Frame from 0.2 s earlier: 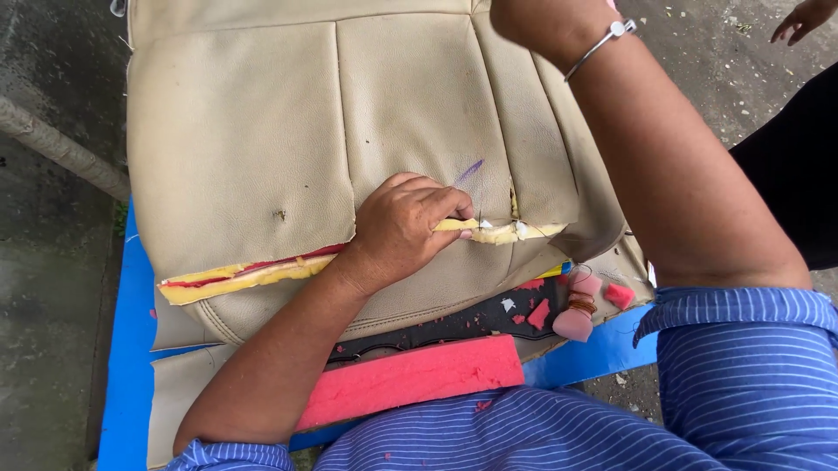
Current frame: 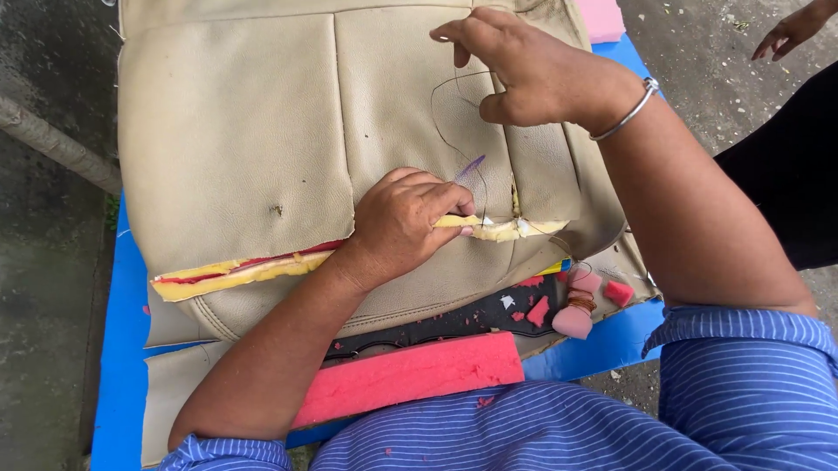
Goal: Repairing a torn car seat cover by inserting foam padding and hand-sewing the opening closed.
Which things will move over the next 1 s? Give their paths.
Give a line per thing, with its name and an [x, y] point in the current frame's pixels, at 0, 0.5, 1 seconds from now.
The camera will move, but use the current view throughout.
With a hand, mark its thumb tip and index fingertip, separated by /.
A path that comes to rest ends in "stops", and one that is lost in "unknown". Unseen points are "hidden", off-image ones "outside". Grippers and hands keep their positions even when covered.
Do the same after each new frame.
sewing needle with dark thread: [456, 115] [481, 166] [481, 169]
right hand: [494, 110]/[439, 36] [501, 240]/[476, 193] [479, 173]/[489, 173]

